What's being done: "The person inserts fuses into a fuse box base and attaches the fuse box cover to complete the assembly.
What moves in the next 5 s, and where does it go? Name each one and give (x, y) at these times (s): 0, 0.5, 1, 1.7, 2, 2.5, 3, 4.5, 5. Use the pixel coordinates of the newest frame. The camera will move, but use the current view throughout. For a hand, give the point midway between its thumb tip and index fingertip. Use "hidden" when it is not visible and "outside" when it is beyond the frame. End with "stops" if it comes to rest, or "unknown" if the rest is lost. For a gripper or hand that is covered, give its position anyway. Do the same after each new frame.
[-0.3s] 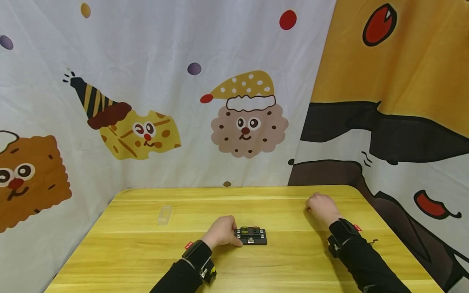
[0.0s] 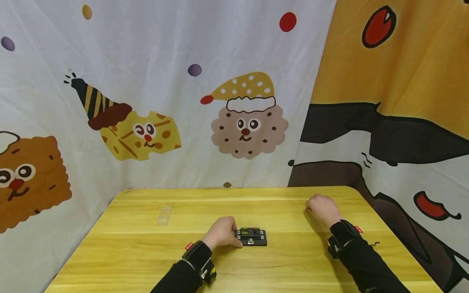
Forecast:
small orange blade fuse: (308, 210) (297, 209) (280, 215) (259, 227) (257, 230) (255, 232) (255, 232) hidden (257, 231)
right hand: (312, 210) (300, 208) (281, 216) (261, 228) (258, 231) stops

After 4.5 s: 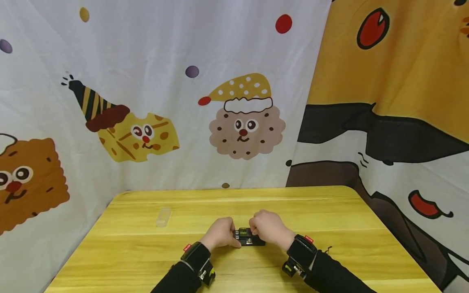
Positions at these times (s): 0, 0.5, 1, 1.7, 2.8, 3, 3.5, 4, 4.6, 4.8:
left hand: (239, 241) (239, 241) (239, 241) (239, 241) (239, 240) (237, 238) (221, 231) (188, 215) (166, 217) (164, 221)

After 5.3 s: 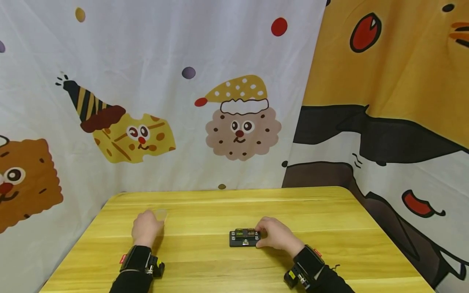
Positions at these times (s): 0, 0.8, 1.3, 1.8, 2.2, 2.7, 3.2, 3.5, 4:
clear plastic fuse box cover: (160, 216) (183, 220) (207, 221) (227, 223) (239, 228) (245, 228) stops
left hand: (157, 224) (178, 222) (204, 224) (224, 228) (237, 229) (245, 228) stops

